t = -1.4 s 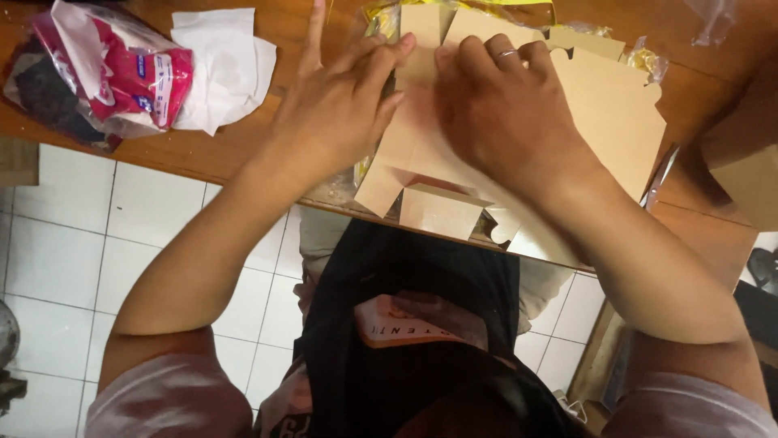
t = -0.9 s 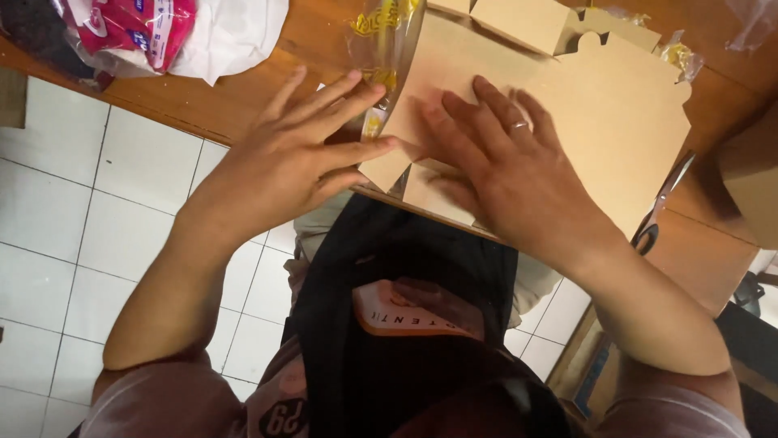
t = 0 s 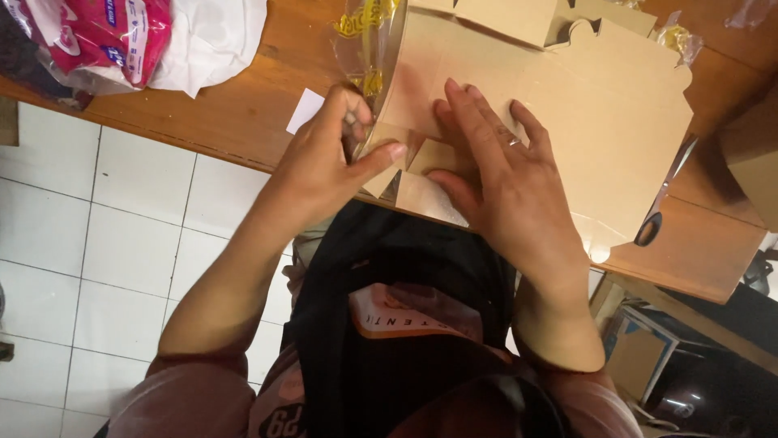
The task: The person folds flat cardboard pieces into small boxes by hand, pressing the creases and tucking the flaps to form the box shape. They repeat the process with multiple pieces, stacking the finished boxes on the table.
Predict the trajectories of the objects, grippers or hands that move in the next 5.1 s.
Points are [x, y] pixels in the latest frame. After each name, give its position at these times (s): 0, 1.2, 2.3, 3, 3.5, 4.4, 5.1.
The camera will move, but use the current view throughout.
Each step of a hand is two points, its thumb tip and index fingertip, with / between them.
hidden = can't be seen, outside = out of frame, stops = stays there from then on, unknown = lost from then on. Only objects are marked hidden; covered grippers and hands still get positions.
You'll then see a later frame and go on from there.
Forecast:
left hand: [398, 152]/[364, 129] [469, 168]/[464, 178] [526, 231]/[509, 193] [538, 187]/[503, 187] [540, 186]/[511, 178] [539, 184]/[508, 179] [535, 188]/[503, 176]
right hand: [430, 173]/[455, 91] [514, 209]/[515, 190] [564, 148]/[588, 88] [564, 78]/[596, 42] [573, 69]/[619, 42] [559, 68]/[560, 57] [607, 109]/[593, 75]

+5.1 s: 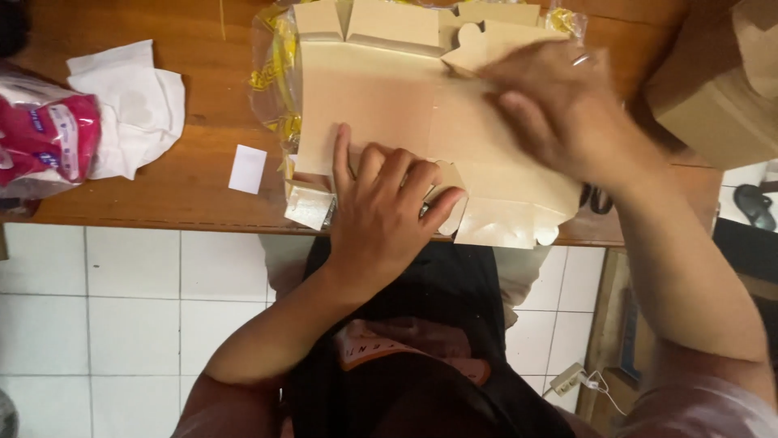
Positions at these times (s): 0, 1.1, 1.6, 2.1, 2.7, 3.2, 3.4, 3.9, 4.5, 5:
brown die-cut cardboard box blank: [438, 128] [438, 127] [438, 131] [448, 137] [444, 138] [396, 172] [382, 163] [382, 154] stops
left hand: [461, 187]/[426, 184] [463, 186]/[426, 178] [468, 186]/[426, 182] [516, 143]/[555, 88] [494, 151]/[515, 108] [459, 125]/[477, 132] [476, 109]/[488, 119] [466, 167]/[459, 140] [487, 178]/[459, 146] [487, 178]/[458, 140]
right hand: [502, 100]/[483, 73] [535, 51]/[545, 40] [534, 104]/[531, 96] [544, 143]/[555, 101] [588, 94]/[603, 62] [523, 143]/[526, 112] [523, 138]/[535, 68] [521, 124]/[511, 121] [509, 152]/[504, 152] [526, 162]/[539, 136]

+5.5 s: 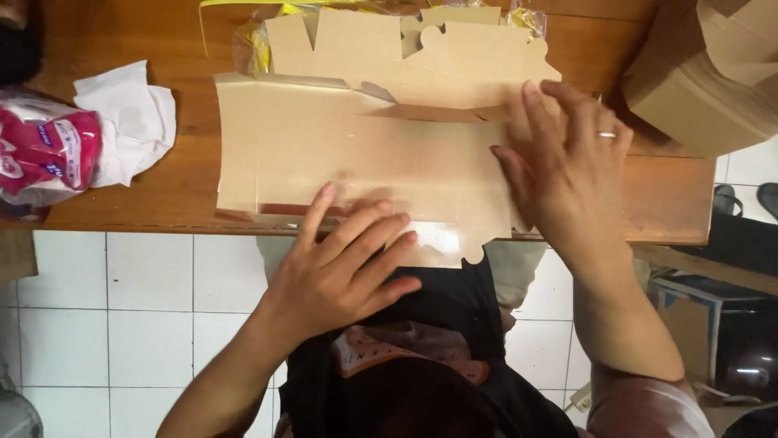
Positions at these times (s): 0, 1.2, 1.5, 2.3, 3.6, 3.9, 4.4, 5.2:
brown die-cut cardboard box blank: [371, 161] [363, 150] [358, 146] [370, 143] [373, 136] [377, 139] [334, 139] [420, 109]
left hand: [425, 283]/[411, 241] [405, 200]/[421, 176] [436, 243]/[433, 202] [420, 197]/[442, 178] [418, 184]/[439, 174] [432, 203]/[440, 189] [405, 216]/[392, 212] [352, 229]/[375, 196]
right hand: [497, 149]/[528, 90] [442, 212]/[470, 136] [436, 212]/[462, 127] [455, 257]/[473, 207] [477, 222]/[526, 140] [530, 224]/[535, 146] [455, 102]/[462, 103] [510, 216]/[495, 178]

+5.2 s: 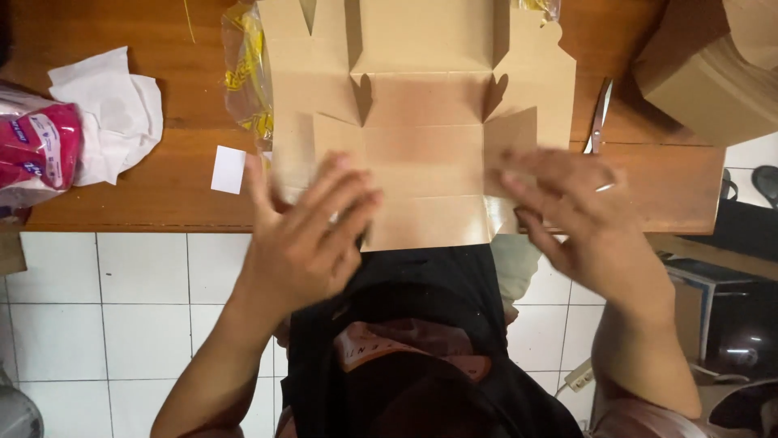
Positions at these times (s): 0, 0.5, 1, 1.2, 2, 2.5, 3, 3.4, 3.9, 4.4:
brown die-cut cardboard box blank: [425, 103] [425, 122] [429, 111] [429, 109] [431, 110] [432, 118] [426, 169] [416, 148] [423, 131] [428, 117]
left hand: [354, 231]/[379, 198] [364, 234]/[360, 241] [385, 203]/[349, 201] [388, 181]/[381, 148] [365, 230]/[382, 208] [280, 180]/[319, 155] [313, 206]/[352, 207] [346, 195]/[340, 195] [379, 216]/[325, 207] [381, 164]/[305, 114]
right hand: [518, 215]/[505, 178] [482, 264]/[482, 220] [488, 203]/[507, 201] [473, 188]/[515, 142] [487, 209]/[499, 146] [491, 229]/[486, 216] [514, 290]/[511, 276] [537, 225]/[489, 188] [488, 186]/[516, 215] [472, 168]/[571, 84]

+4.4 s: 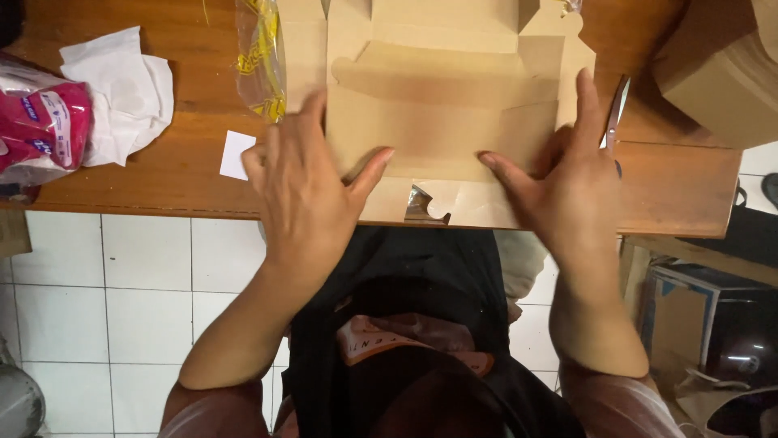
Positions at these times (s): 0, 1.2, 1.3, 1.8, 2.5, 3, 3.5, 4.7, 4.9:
brown die-cut cardboard box blank: [444, 103] [461, 95] [453, 126] [465, 159] [474, 122] [465, 75] [484, 71] [488, 67] [502, 67]
left hand: [395, 150]/[319, 96] [358, 178]/[314, 123] [337, 182]/[307, 113] [341, 175]/[392, 176] [415, 187]/[396, 163] [439, 103]/[343, 18] [463, 156]/[475, 100] [411, 125]/[381, 60] [418, 129]/[395, 55]
right hand: [485, 159]/[593, 74] [544, 171]/[588, 159] [560, 202]/[583, 213] [547, 196]/[547, 142] [546, 148]/[571, 190] [506, 125]/[654, 47] [539, 134]/[593, 108] [589, 133]/[634, 82] [563, 116]/[617, 73]

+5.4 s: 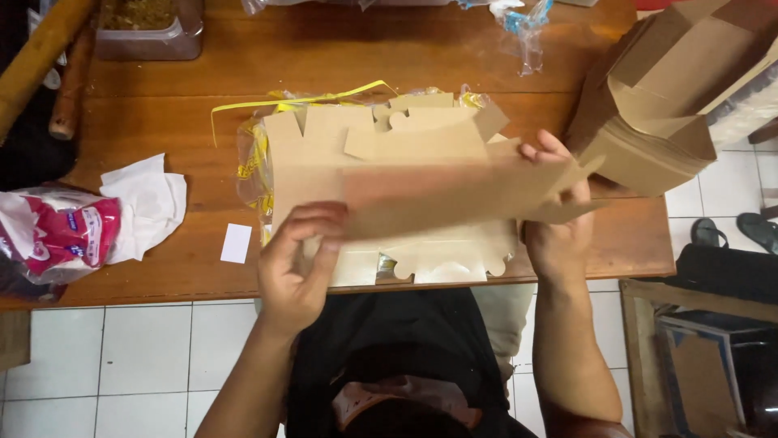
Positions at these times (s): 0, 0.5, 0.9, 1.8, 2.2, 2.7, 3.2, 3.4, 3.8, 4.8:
brown die-cut cardboard box blank: [456, 183] [439, 242] [424, 245] [424, 259] [427, 269] [424, 268] [422, 269] [396, 239] [408, 137] [420, 142]
left hand: [340, 235]/[345, 223] [326, 264]/[357, 270] [353, 168]/[326, 108] [346, 190]/[376, 175] [418, 231]/[417, 181] [372, 223]/[363, 190] [354, 215]/[347, 163] [330, 172]/[302, 131] [366, 143]/[363, 116] [382, 227]/[379, 215]
right hand: [536, 178]/[546, 139] [490, 160]/[519, 98] [462, 149]/[470, 139] [467, 182]/[454, 168] [416, 206]/[421, 172] [481, 194]/[475, 168] [463, 191]/[483, 155] [455, 180]/[493, 108] [452, 103]/[492, 72] [449, 213]/[462, 163]

